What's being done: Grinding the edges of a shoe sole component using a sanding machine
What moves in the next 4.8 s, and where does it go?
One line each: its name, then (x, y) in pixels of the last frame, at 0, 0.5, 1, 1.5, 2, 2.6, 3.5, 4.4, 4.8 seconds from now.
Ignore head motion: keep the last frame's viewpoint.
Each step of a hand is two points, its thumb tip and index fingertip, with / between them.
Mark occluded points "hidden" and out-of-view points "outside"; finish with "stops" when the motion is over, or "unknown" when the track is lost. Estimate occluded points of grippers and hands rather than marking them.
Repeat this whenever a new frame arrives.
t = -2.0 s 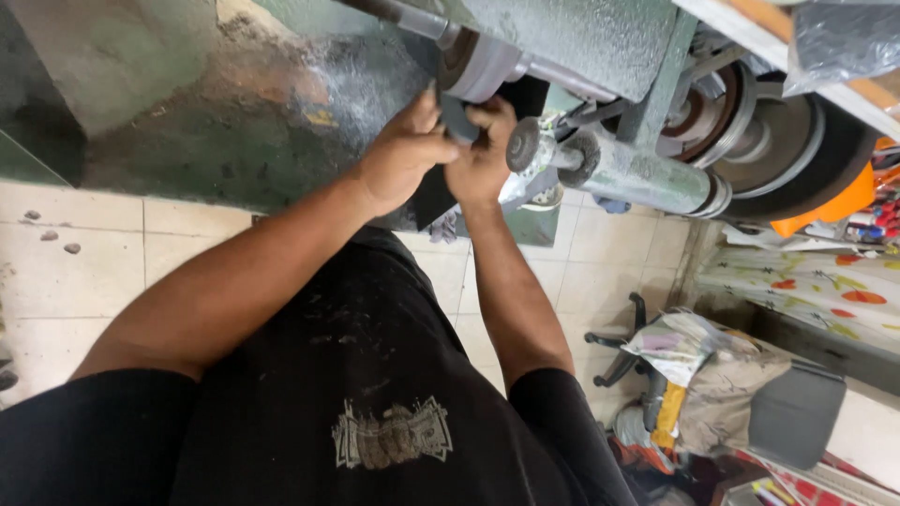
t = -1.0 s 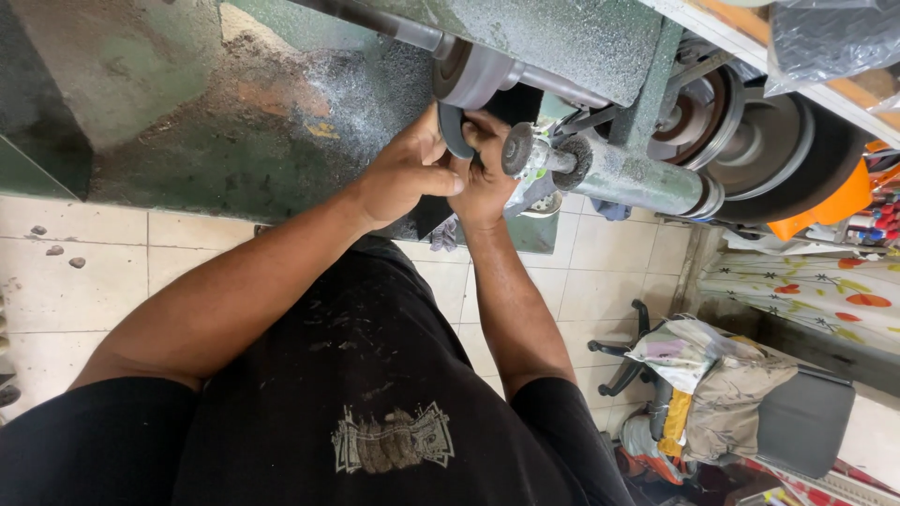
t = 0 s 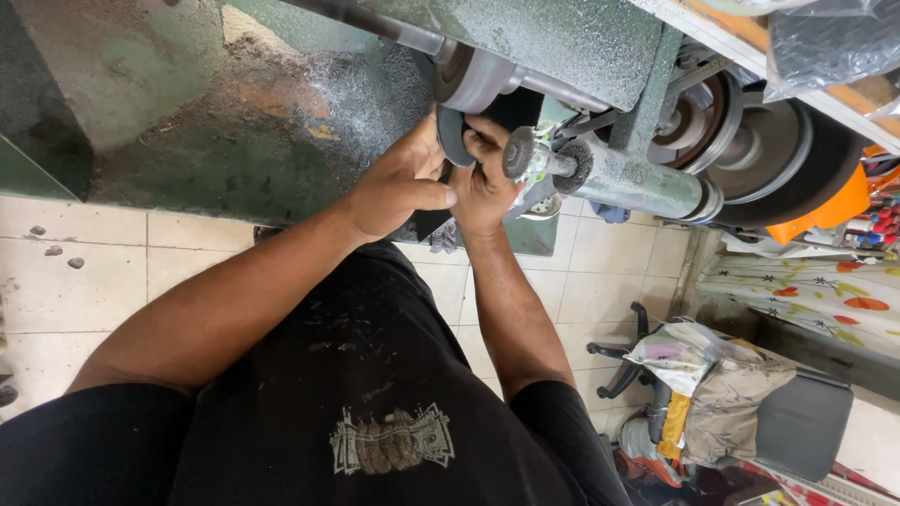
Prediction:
left hand: (463, 204)/(470, 83) (456, 177)/(453, 83) (459, 205)/(458, 95) (471, 195)/(463, 74) (440, 207)/(437, 108) (458, 182)/(476, 95) (458, 199)/(472, 93) (438, 206)/(438, 108) (468, 190)/(472, 79)

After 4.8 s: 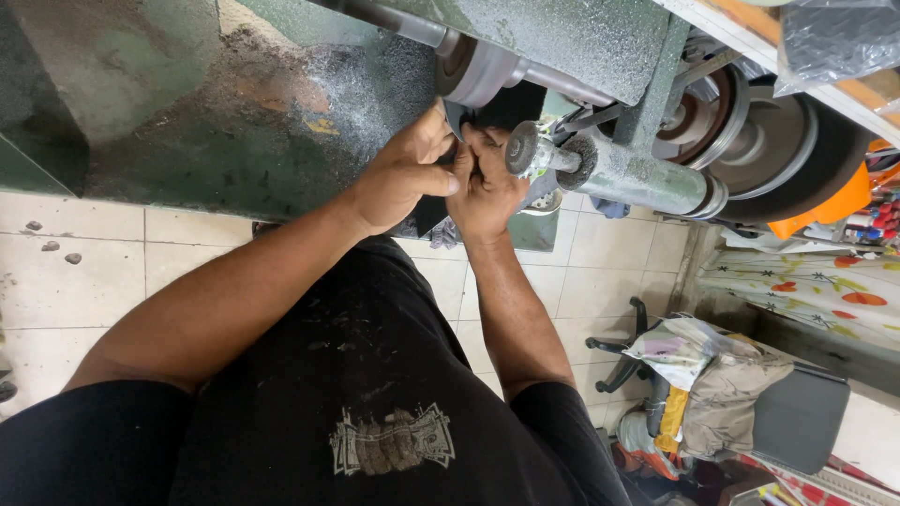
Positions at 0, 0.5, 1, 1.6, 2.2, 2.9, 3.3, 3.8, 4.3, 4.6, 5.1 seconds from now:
dark gray shoe sole: (454, 118) (438, 146) (459, 142) (441, 140) (463, 184) (445, 175) (447, 196) (439, 180) (429, 203) (428, 201) (437, 195)
left hand: (470, 187)/(474, 72) (424, 146)/(418, 113) (453, 142)/(447, 89) (439, 157)/(434, 97) (472, 163)/(484, 102) (443, 181)/(458, 100) (462, 169)/(486, 116) (427, 194)/(427, 107) (444, 181)/(470, 100) (458, 160)/(483, 107) (433, 211)/(437, 109)
right hand: (469, 136)/(465, 126) (423, 175)/(457, 131) (447, 167)/(483, 124) (427, 168)/(462, 125) (443, 152)/(479, 123) (459, 157)/(468, 132) (470, 151)/(482, 128) (444, 166)/(464, 131) (460, 159)/(475, 133) (470, 138)/(478, 119) (446, 175)/(468, 138)

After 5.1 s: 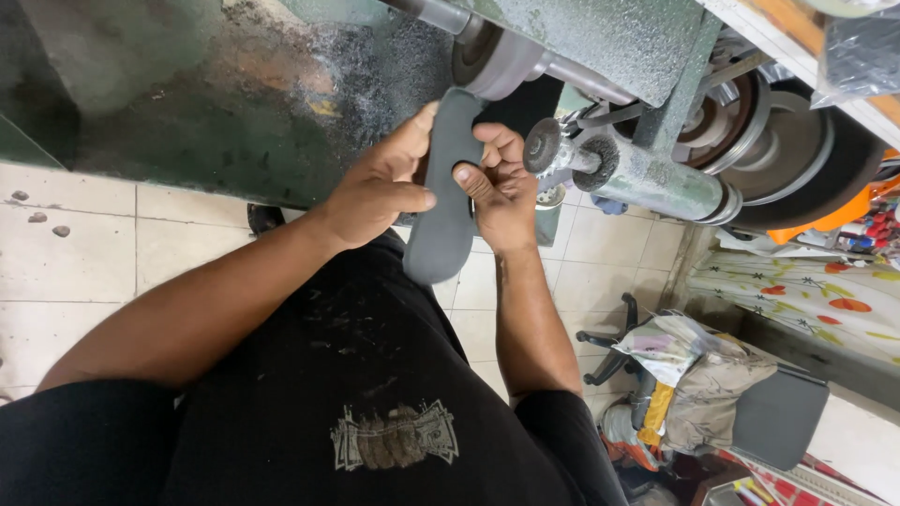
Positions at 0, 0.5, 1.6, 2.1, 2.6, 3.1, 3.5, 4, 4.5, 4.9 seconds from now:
dark gray shoe sole: (444, 190) (434, 205) (443, 213) (429, 202) (432, 180) (432, 204) (436, 209) (447, 193) (453, 156) (447, 166)
left hand: (441, 206)/(449, 101) (453, 191)/(481, 87) (435, 209)/(453, 108) (442, 191)/(463, 92) (438, 169)/(481, 91) (444, 174)/(446, 117) (461, 173)/(455, 92) (460, 191)/(466, 100) (464, 183)/(481, 117) (446, 151)/(451, 100)
right hand: (454, 169)/(478, 131) (463, 161)/(491, 130) (464, 187)/(488, 144) (479, 144)/(494, 119) (477, 105)/(480, 95) (452, 163)/(478, 125) (458, 184)/(487, 153) (482, 134)/(496, 112) (481, 95)/(487, 82) (465, 119)/(488, 91)

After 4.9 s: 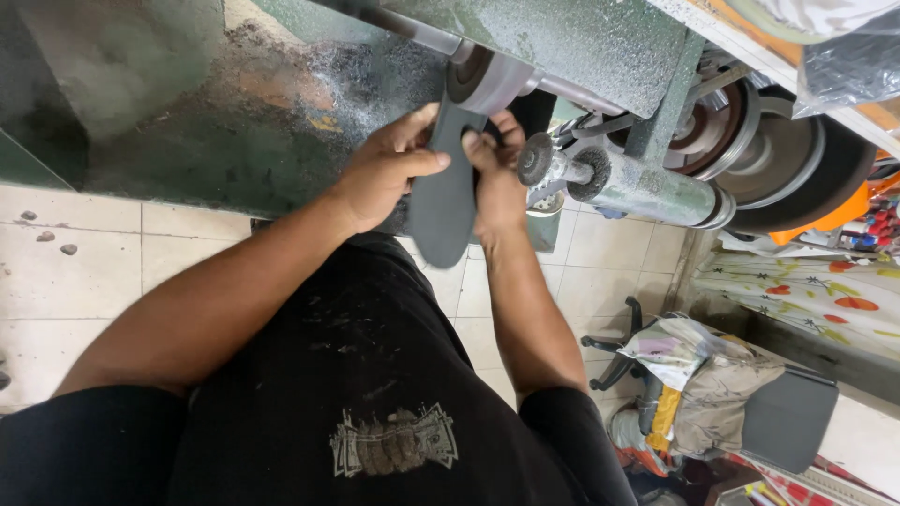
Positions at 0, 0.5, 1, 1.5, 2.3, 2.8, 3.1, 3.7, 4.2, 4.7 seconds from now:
dark gray shoe sole: (447, 177) (445, 208) (458, 161) (433, 158) (470, 159) (472, 131) (463, 166) (474, 143) (472, 123) (466, 141)
left hand: (446, 163)/(450, 113) (454, 190)/(456, 110) (473, 198)/(487, 132) (416, 161)/(417, 115) (464, 202)/(479, 104) (476, 183)/(485, 83) (447, 217)/(457, 113) (472, 216)/(474, 99) (482, 186)/(483, 79) (463, 215)/(467, 103)
right hand: (464, 131)/(486, 103) (473, 191)/(492, 162) (486, 129)/(498, 111) (456, 216)/(457, 149) (478, 170)/(484, 162) (482, 126)/(483, 122) (469, 176)/(478, 171) (485, 137)/(486, 131) (480, 128)/(484, 121) (480, 142)/(484, 134)

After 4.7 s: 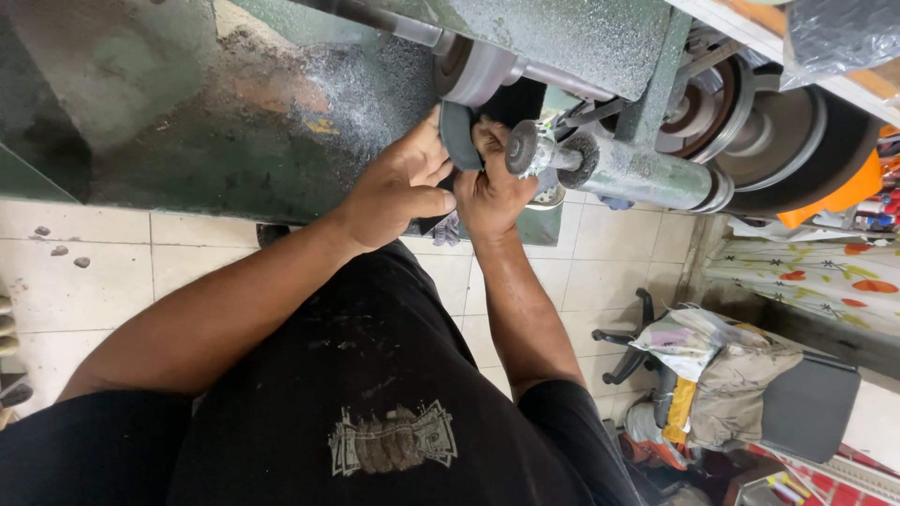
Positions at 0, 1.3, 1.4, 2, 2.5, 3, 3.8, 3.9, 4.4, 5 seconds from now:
dark gray shoe sole: (457, 134) (457, 156) (462, 158) (471, 176) (445, 194) (453, 198) (441, 163) (444, 177) (452, 170) (452, 134)
left hand: (457, 207)/(456, 95) (451, 210)/(449, 101) (455, 211)/(453, 100) (462, 178)/(477, 90) (439, 162)/(431, 112) (472, 177)/(489, 108) (435, 173)/(451, 106) (430, 191)/(437, 122) (452, 198)/(463, 111) (463, 154)/(483, 99)
right hand: (471, 133)/(475, 125) (464, 180)/(463, 140) (468, 178)/(467, 137) (462, 179)/(475, 124) (464, 187)/(485, 154) (483, 166)/(504, 133) (475, 128)/(486, 118) (470, 180)/(486, 158) (484, 170)/(496, 150) (475, 110)/(484, 103)

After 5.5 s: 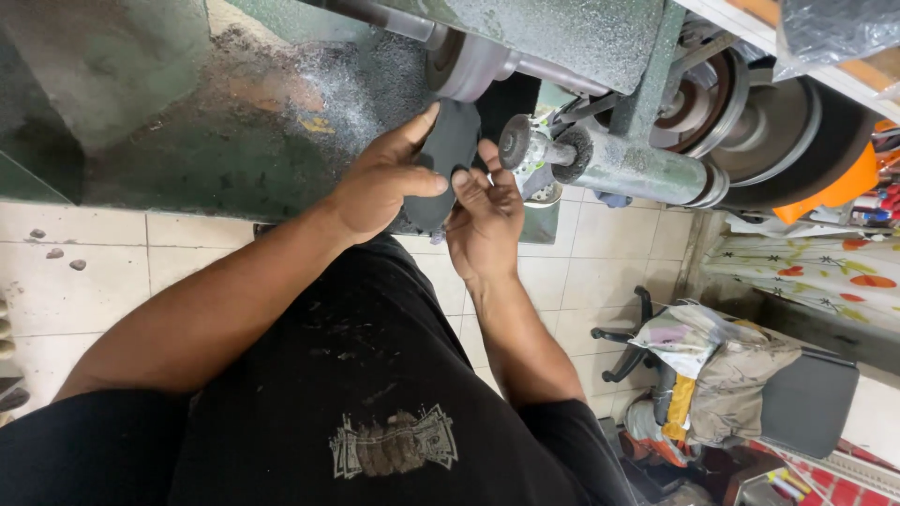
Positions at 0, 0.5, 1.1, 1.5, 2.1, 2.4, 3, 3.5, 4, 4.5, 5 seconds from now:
dark gray shoe sole: (442, 157) (449, 126) (439, 144) (443, 139) (438, 167) (446, 169) (438, 135) (449, 119) (446, 124) (449, 117) (443, 133)
left hand: (445, 187)/(443, 105) (460, 192)/(478, 117) (439, 170)/(442, 117) (452, 197)/(465, 106) (400, 157)/(438, 97) (406, 172)/(444, 104) (422, 167)/(460, 96) (443, 165)/(469, 73) (435, 188)/(452, 88) (435, 181)/(438, 105) (413, 180)/(422, 106)
right hand: (462, 178)/(481, 150) (470, 129)/(485, 111) (435, 204)/(436, 178) (455, 167)/(453, 158) (439, 222)/(432, 222) (449, 217)/(440, 216) (452, 156)/(449, 151) (465, 124)/(459, 117) (461, 130)/(460, 124) (458, 130)/(458, 119) (431, 161)/(453, 121)

